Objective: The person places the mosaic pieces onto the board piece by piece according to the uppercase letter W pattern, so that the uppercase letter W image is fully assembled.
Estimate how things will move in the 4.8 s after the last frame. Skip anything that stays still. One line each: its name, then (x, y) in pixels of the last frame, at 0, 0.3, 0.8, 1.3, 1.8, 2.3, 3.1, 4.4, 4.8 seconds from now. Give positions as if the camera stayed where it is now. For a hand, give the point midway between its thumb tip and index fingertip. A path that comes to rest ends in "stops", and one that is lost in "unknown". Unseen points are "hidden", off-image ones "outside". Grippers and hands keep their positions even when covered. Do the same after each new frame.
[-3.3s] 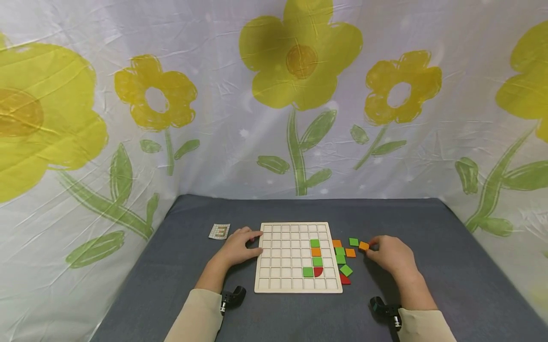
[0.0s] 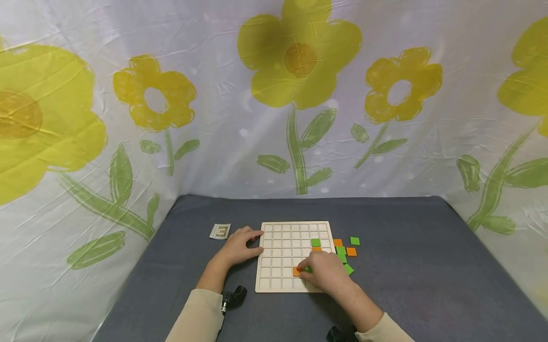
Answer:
green square tile: (355, 240) (355, 240) (355, 240) (355, 240) (354, 241) (352, 242) (354, 244) (332, 233) (312, 244)
right hand: (292, 270) (299, 261) (328, 244) (349, 240) (351, 241) (349, 241) (352, 245) (328, 234) (308, 246)

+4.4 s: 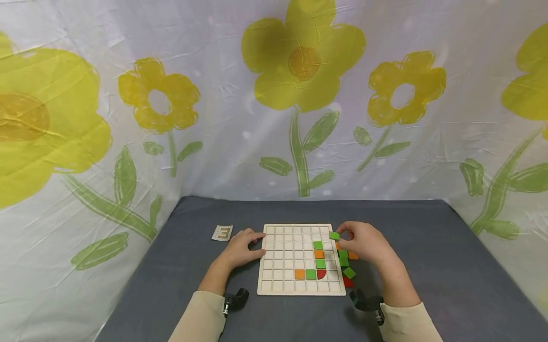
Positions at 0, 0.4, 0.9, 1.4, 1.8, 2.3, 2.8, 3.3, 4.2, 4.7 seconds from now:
green square tile: (335, 236) (314, 247) (300, 265) stops
orange square tile: (354, 256) (354, 256) (354, 256) (354, 256) (354, 256) (354, 256) (354, 256) (353, 254) (347, 239) (315, 233)
right hand: (330, 237) (310, 249) (296, 263) (293, 264) (293, 262) (306, 246) (332, 238) (348, 253) (342, 241) (314, 236)

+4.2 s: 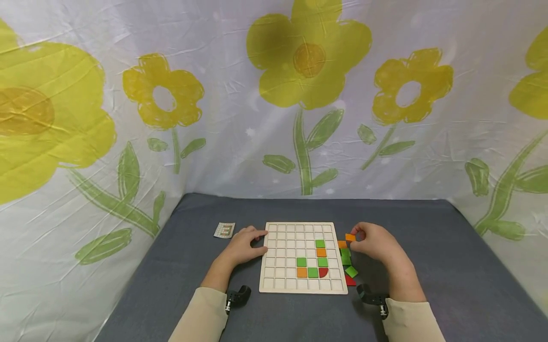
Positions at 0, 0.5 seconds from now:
orange square tile: (350, 237) (318, 231)
right hand: (344, 240) (316, 234)

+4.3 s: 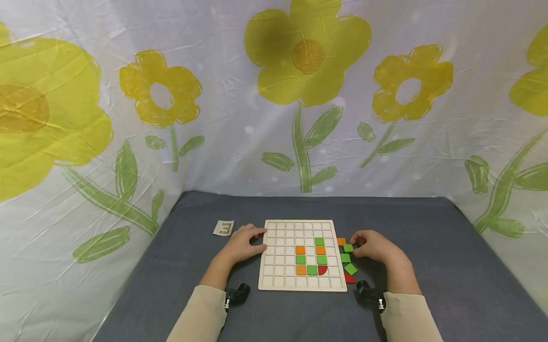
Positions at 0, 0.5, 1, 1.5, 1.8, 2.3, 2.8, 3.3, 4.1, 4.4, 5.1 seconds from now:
green square tile: (348, 248) (332, 243) (307, 253) (289, 271) (289, 274) (289, 276) (288, 273) stops
right hand: (344, 248) (330, 244) (306, 253) (289, 270) (288, 273) (286, 272) (286, 275) (283, 273) (283, 269) (282, 268) (318, 245)

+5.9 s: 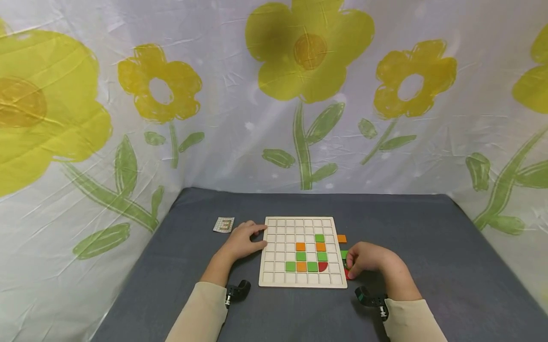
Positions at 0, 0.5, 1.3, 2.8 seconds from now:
red quarter-circle tile: (348, 274) (351, 264) (353, 260) (339, 244)
green square tile: (353, 261) (355, 256) (360, 252) hidden
right hand: (343, 271) (343, 264) (347, 257) (334, 246)

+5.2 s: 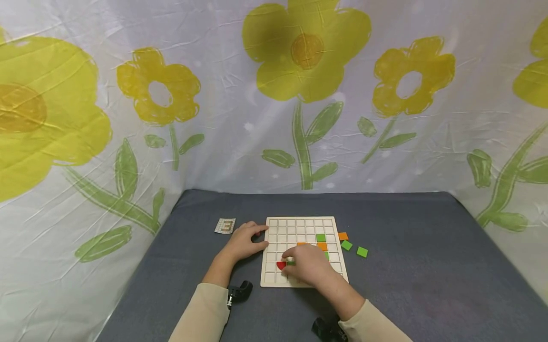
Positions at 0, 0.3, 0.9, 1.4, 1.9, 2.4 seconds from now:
green square tile: (346, 245) (346, 245) (346, 245) (346, 244) (347, 239) (329, 234)
right hand: (277, 262) (285, 251) (325, 237) (342, 247) (341, 241) (326, 236)

